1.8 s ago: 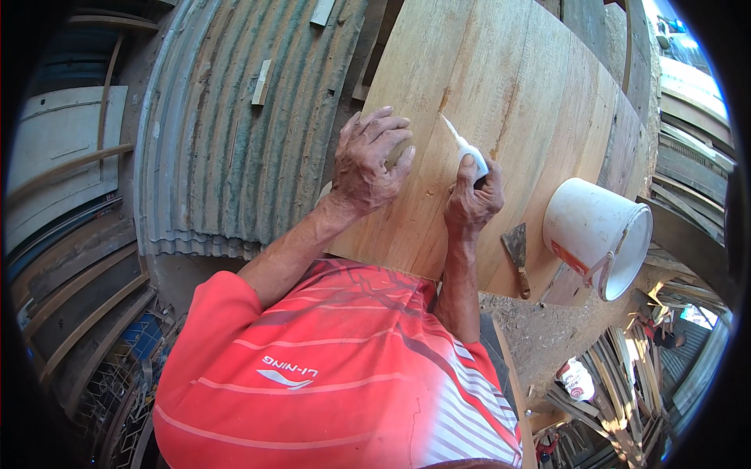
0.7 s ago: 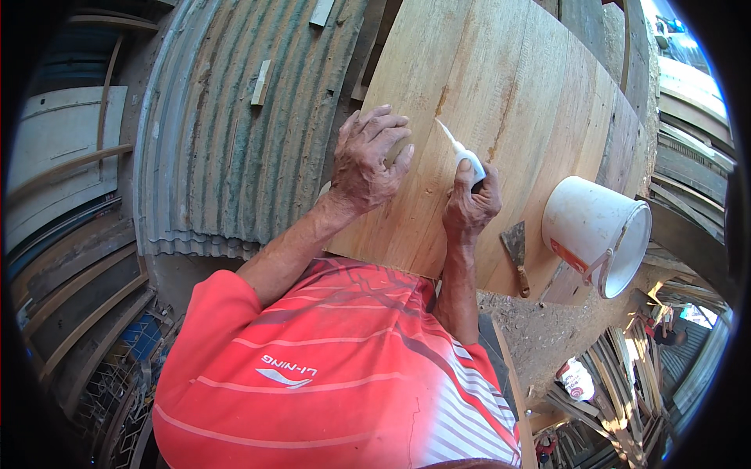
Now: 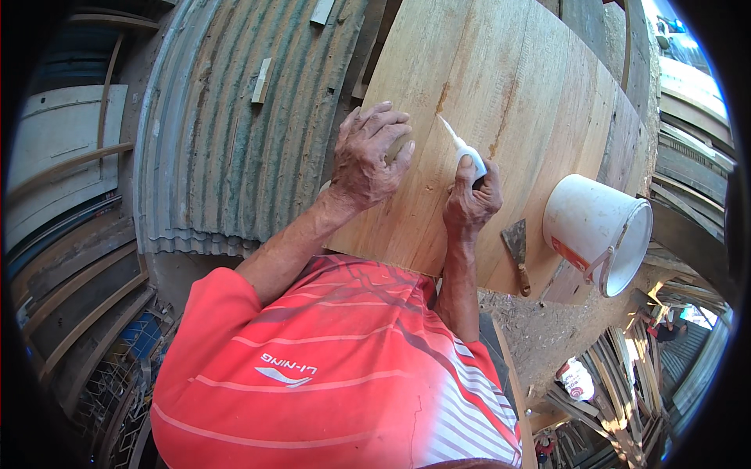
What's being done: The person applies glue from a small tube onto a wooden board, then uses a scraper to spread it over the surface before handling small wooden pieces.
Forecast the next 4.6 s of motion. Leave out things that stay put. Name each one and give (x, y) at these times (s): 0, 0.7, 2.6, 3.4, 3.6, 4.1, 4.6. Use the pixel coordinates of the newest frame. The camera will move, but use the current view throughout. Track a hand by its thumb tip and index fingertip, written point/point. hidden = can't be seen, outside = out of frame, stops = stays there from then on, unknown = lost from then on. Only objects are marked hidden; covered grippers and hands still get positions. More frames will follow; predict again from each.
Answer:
small white glue bottle with nozzle: (467, 156) (466, 159) (464, 168) (504, 82) (508, 78) (506, 79) (509, 49)
right hand: (466, 159)/(465, 159) (466, 161)/(465, 161) (463, 170)/(464, 167) (514, 84)/(500, 85) (519, 81)/(505, 78) (516, 80)/(503, 77) (513, 49)/(503, 54)

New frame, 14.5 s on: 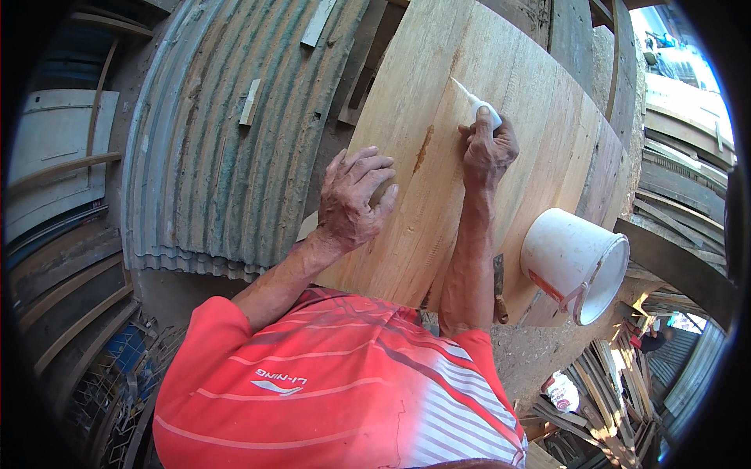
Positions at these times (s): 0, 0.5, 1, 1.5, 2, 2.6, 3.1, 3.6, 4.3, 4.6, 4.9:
small white glue bottle with nozzle: (481, 109) (481, 109) (482, 112) (480, 112) (480, 113) (483, 131) (454, 212) (442, 253) (462, 302) (469, 300) (483, 300)
right hand: (485, 110)/(478, 112) (485, 110)/(478, 111) (485, 114)/(478, 115) (484, 112)/(477, 114) (483, 114)/(477, 116) (489, 137)/(482, 133) (454, 217)/(459, 205) (445, 262)/(439, 242) (459, 308)/(450, 298) (462, 309)/(456, 290) (481, 310)/(471, 296)

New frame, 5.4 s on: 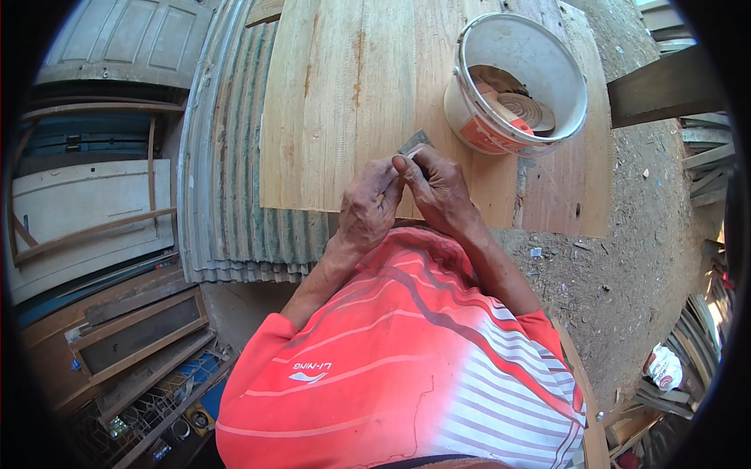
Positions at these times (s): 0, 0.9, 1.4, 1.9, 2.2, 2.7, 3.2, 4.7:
small white glue bottle with nozzle: (405, 159) (404, 225) (340, 208) (281, 273) hidden hidden hidden hidden
left hand: (399, 177)/(399, 163) (389, 217)/(411, 233) (315, 211)/(341, 195) (265, 299)/(279, 279) (298, 330)/(311, 319) (385, 316)/(392, 317) (350, 326)/(359, 325) (203, 382)/(204, 396)
right hand: (398, 162)/(411, 173) (404, 217)/(425, 220) (348, 222)/(343, 204) (287, 281)/(295, 274) (340, 331)/(342, 323) (113, 27)/(118, 34) (285, 310)/(296, 304) (236, 401)/(235, 394)

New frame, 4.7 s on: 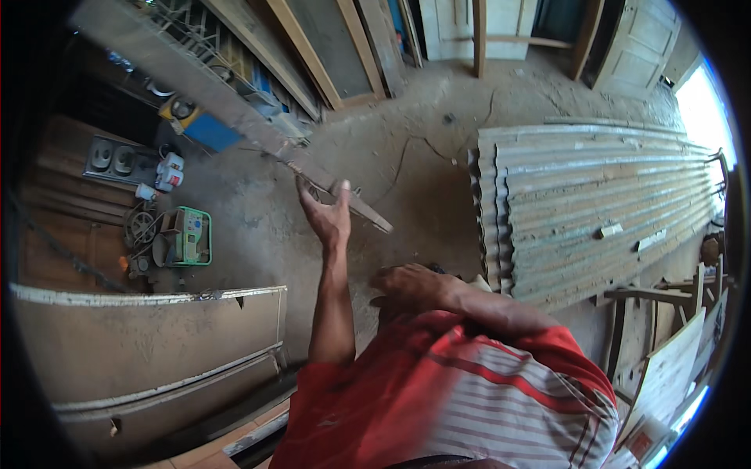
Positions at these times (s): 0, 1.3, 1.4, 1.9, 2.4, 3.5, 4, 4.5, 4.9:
left hand: (346, 189)/(303, 183) (364, 194)/(363, 200) (359, 188)/(359, 194) (318, 111)/(320, 115) (330, 122)/(333, 124) (375, 79)/(374, 89) outside outside outside
right hand: (374, 306)/(375, 291) (364, 58)/(366, 62) (359, 53)/(361, 57) outside outside outside outside outside outside

